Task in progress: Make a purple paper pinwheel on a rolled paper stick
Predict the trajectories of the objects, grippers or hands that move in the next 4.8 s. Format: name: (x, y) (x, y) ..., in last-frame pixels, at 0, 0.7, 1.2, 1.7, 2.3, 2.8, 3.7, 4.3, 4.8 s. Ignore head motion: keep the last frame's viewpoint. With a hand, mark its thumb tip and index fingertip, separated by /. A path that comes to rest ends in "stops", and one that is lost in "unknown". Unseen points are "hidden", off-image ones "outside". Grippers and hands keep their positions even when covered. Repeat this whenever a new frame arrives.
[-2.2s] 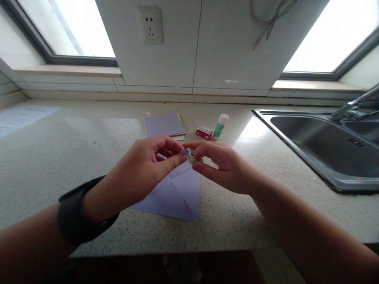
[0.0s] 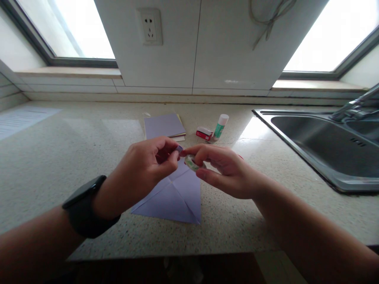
rolled purple paper stick: (178, 150) (176, 155) (163, 172) (175, 156) (170, 156) (172, 153) (187, 191) (168, 188) (177, 166)
small roll of clear tape: (193, 163) (193, 161) (194, 165) (194, 157) (191, 157) (193, 158) (195, 160) (188, 162) (187, 178)
red-handled scissors: hidden (240, 156) (240, 156) (240, 156) (240, 156) (240, 156) (240, 156) (230, 156) (225, 157)
left hand: (183, 153)/(182, 154) (187, 162)/(183, 155) (189, 167)/(184, 158) (185, 153)/(188, 148) (188, 157)/(185, 147) (188, 153)/(184, 145) (194, 163)/(192, 156) (182, 156)/(183, 153) (184, 166)/(191, 164)
right hand: (196, 174)/(199, 174) (196, 176)/(198, 175) (196, 177)/(197, 176) (197, 166)/(196, 168) (196, 168)/(194, 168) (198, 169)/(194, 169) (196, 167)/(200, 165) (203, 149)/(204, 151) (230, 162)/(237, 164)

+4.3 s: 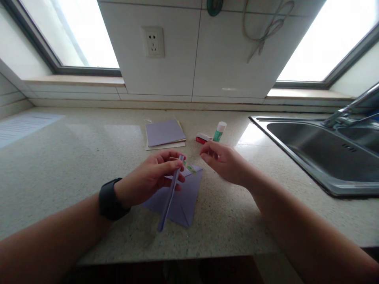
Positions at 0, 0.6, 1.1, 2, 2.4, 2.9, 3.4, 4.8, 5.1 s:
rolled purple paper stick: (171, 192) (179, 171) (178, 167) (182, 170) (176, 160) (169, 166) (178, 173) hidden (146, 172)
small roll of clear tape: (189, 167) (188, 183) (181, 174) (185, 180) (186, 188) (186, 188) (185, 197) (196, 172) (196, 173)
red-handled scissors: (228, 162) (224, 162) (219, 165) (208, 173) (212, 166) (212, 164) (192, 160) stops
left hand: (185, 162)/(185, 159) (186, 172)/(192, 170) (181, 167)/(185, 166) (184, 171)/(185, 170) (182, 162)/(183, 157) (175, 167)/(176, 165) (182, 176)/(183, 174) (184, 170)/(191, 167) (185, 173)/(189, 169)
right hand: (203, 155)/(204, 157) (229, 167)/(236, 170) unknown

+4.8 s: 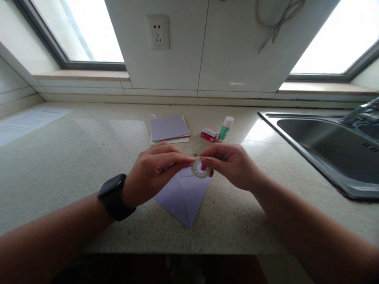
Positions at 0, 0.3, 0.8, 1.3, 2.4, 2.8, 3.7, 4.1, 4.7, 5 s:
small roll of clear tape: (201, 167) (200, 168) (201, 171) (196, 177) (191, 172) (191, 172) (192, 172) (193, 177) (194, 179) (192, 170)
left hand: (189, 165)/(195, 162) (189, 168)/(194, 164) (190, 169)/(196, 165) (190, 169)/(193, 167) (190, 167)/(194, 164) (189, 167)/(195, 166) (190, 168)/(195, 166) (192, 174)/(199, 172) (193, 174)/(199, 172) (192, 165)/(193, 163)
right hand: (198, 162)/(199, 162) (198, 162)/(200, 164) (197, 164)/(197, 167) (194, 170)/(196, 169) (195, 176)/(199, 170) (197, 174)/(200, 172) (200, 172)/(198, 170) (205, 177)/(204, 180) (211, 179)/(210, 184) (217, 177)/(216, 180)

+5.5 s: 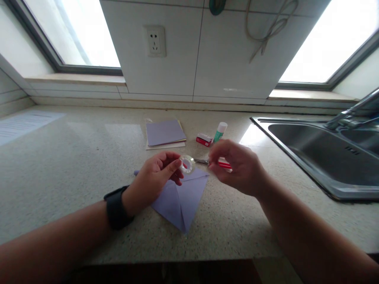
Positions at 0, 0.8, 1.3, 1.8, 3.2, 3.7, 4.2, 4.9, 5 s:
rolled purple paper stick: (137, 173) (165, 170) (166, 161) (181, 165) (184, 168) (178, 159) (178, 154) stops
small roll of clear tape: (187, 164) (205, 152) (201, 154) (199, 165) (205, 167) (200, 171) (197, 178) stops
left hand: (185, 160)/(182, 161) (170, 171)/(169, 161) (171, 166)/(170, 166) (188, 165)/(185, 159) (182, 164)/(190, 172) (179, 159)/(185, 155) (179, 154)/(181, 151) (178, 154)/(177, 152) (178, 155)/(177, 152)
right hand: (212, 164)/(213, 161) (199, 162)/(203, 160) (199, 165)/(201, 160) (198, 171)/(201, 176) (192, 167)/(203, 170) (197, 177)/(194, 173) (192, 185)/(196, 182) (189, 184)/(197, 183) (189, 184)/(197, 183)

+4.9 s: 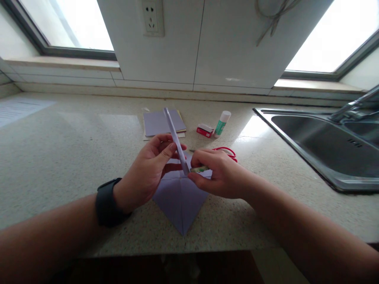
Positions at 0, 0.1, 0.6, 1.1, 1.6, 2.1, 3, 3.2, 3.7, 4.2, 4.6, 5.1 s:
rolled purple paper stick: (177, 142) (177, 142) (182, 131) (184, 135) (190, 158) (204, 156) (197, 167) (195, 174) (191, 173) (189, 175) (196, 176) (198, 175)
small roll of clear tape: (201, 169) (201, 169) (203, 162) (202, 159) (202, 157) (205, 151) (222, 141) (217, 157) (213, 169) (211, 173) (212, 169) (213, 172)
left hand: (178, 143)/(177, 141) (179, 143)/(177, 141) (192, 158)/(190, 148) (193, 159)/(196, 155) (191, 164)/(177, 144) (186, 171)/(195, 166) (199, 170)/(201, 172) (197, 177)/(200, 185) (194, 178)/(198, 184) (211, 185)/(194, 193) (202, 178)/(203, 188) (202, 176)/(200, 189)
right hand: (190, 175)/(198, 174) (190, 175)/(199, 174) (191, 169)/(200, 167) (196, 165)/(201, 164) (197, 160)/(197, 158) (203, 147)/(207, 150) (222, 140)/(215, 137) (218, 154)/(208, 155) (216, 163)/(204, 169) (214, 166)/(202, 173) (216, 163)/(202, 168) (216, 166)/(201, 172)

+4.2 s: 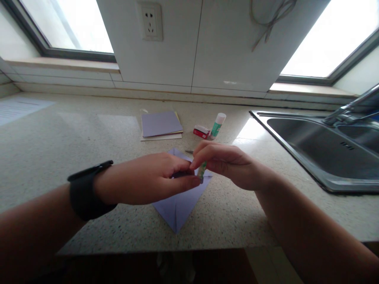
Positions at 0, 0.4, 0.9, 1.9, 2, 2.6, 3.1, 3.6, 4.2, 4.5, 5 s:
rolled purple paper stick: (182, 174) (189, 175) (191, 174) (189, 159) (183, 159) (186, 150) (173, 149) (190, 148) (189, 147) (189, 147) (193, 145)
small roll of clear tape: (202, 171) (202, 167) (203, 171) (212, 141) (212, 141) (219, 147) (196, 166) (197, 175) stops
left hand: (202, 183)/(187, 192) (195, 177)/(196, 187) (194, 175)/(193, 188) (198, 160)/(192, 169) (197, 153)/(192, 162) (197, 148)/(197, 152) (187, 135)/(181, 133) (190, 146)/(179, 139) (183, 142)/(175, 146) (185, 145)/(184, 144) (190, 145)/(185, 137)
right hand: (205, 165)/(194, 172) (206, 162)/(194, 167) (206, 165)/(192, 171) (212, 142)/(214, 141) (210, 146)/(218, 146) (212, 153)/(218, 154) (189, 170)/(194, 167) (193, 161)/(193, 155) (197, 151)/(196, 147) (195, 152)/(195, 148) (195, 147)/(196, 151)

